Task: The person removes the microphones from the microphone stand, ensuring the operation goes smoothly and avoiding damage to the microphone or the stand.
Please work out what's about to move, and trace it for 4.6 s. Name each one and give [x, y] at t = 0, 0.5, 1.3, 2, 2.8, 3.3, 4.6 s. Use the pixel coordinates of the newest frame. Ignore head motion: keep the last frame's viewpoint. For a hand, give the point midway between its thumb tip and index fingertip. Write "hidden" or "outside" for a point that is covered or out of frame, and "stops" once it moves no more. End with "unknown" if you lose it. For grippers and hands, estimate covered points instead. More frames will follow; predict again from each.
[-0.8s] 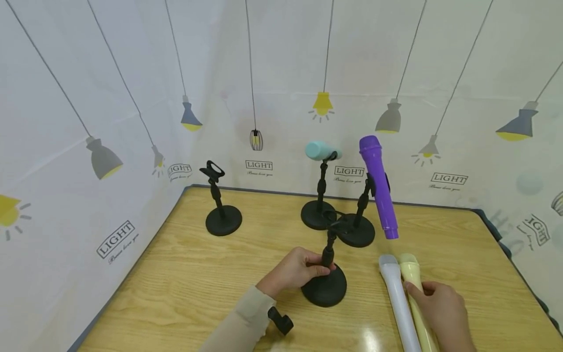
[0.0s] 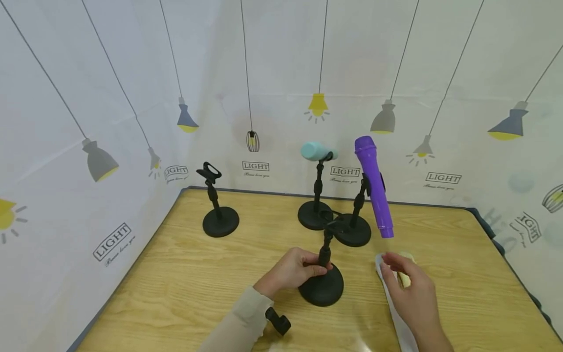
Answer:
right hand: [380, 254] [332, 247] [318, 245] [321, 242] [321, 246] [320, 245] [338, 218]

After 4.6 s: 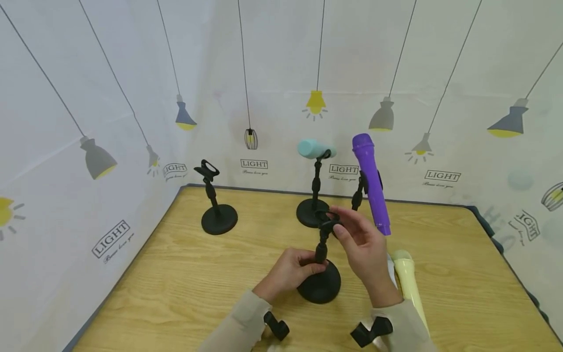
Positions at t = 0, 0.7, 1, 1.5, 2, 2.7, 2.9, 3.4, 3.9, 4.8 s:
black microphone stand: [321, 256] [322, 256] [321, 256] [309, 248] [293, 237] [271, 217] [265, 211] [252, 203] [248, 200] [242, 199]
left hand: [326, 259] [326, 260] [325, 259] [314, 252] [300, 241] [279, 222] [272, 216] [261, 208] [256, 205] [247, 209]
right hand: [334, 216] [332, 225] [332, 224] [334, 227] [320, 231] [290, 239] [286, 240] [279, 243] [279, 244] [284, 246]

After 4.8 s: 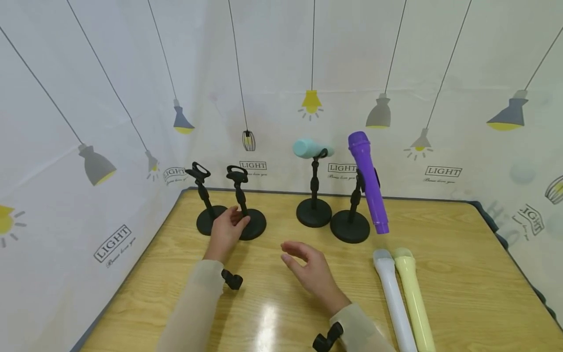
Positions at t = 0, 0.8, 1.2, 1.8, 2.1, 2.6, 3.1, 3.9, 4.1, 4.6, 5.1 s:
black microphone stand: [355, 202] [355, 202] [355, 202] [355, 202] [355, 202] [354, 202] [351, 207] [335, 230] [331, 240] [326, 261] [325, 268]
purple microphone: [369, 182] [369, 182] [369, 182] [369, 182] [369, 182] [368, 180] [368, 186] [355, 204] [352, 211] [346, 228] [344, 234]
left hand: [247, 210] [288, 225] [314, 224] [335, 214] [344, 208] [355, 206] [350, 210] [335, 234] [333, 242] [328, 262] [328, 269]
right hand: [283, 246] [323, 231] [349, 225] [386, 213] [385, 212] [377, 212] [380, 217] [383, 232] [385, 237] [385, 251] [385, 253]

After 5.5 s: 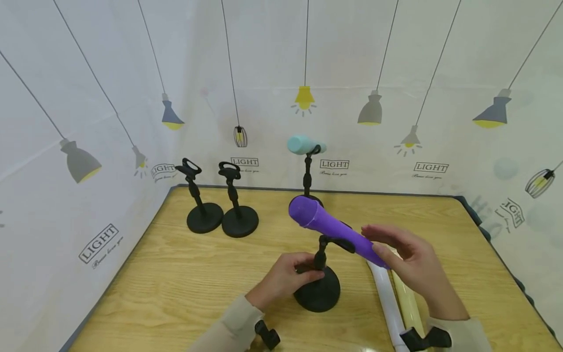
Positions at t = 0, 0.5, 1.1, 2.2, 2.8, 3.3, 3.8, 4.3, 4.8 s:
purple microphone: [337, 231] [337, 230] [335, 227] [301, 209] [271, 202] [272, 201] [319, 194] [362, 195] [399, 221]
right hand: [366, 235] [336, 225] [321, 222] [288, 206] [260, 201] [263, 201] [304, 190] [346, 183] [381, 195]

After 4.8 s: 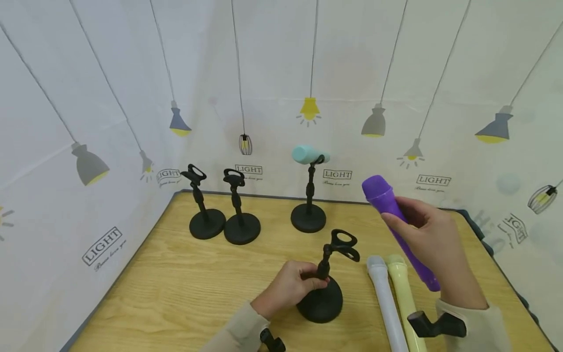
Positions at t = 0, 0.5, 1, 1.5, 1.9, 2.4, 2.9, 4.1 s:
purple microphone: [402, 231] [419, 262] [426, 290] [427, 301] [426, 311] stops
right hand: [383, 204] [403, 229] [416, 249] [418, 263] [416, 274] [417, 276] [403, 263] [318, 262]

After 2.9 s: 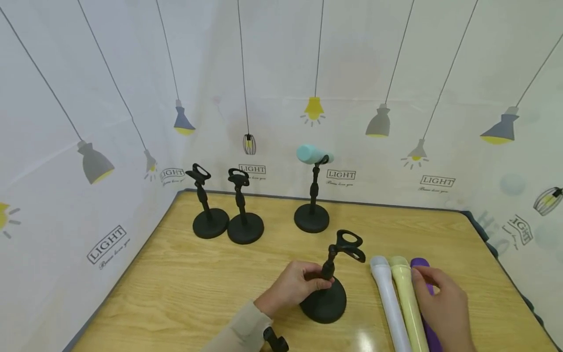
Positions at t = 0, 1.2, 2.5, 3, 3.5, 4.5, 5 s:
right hand: [407, 264] [323, 262] [328, 262] [330, 262] [330, 261] [345, 236] [345, 241]

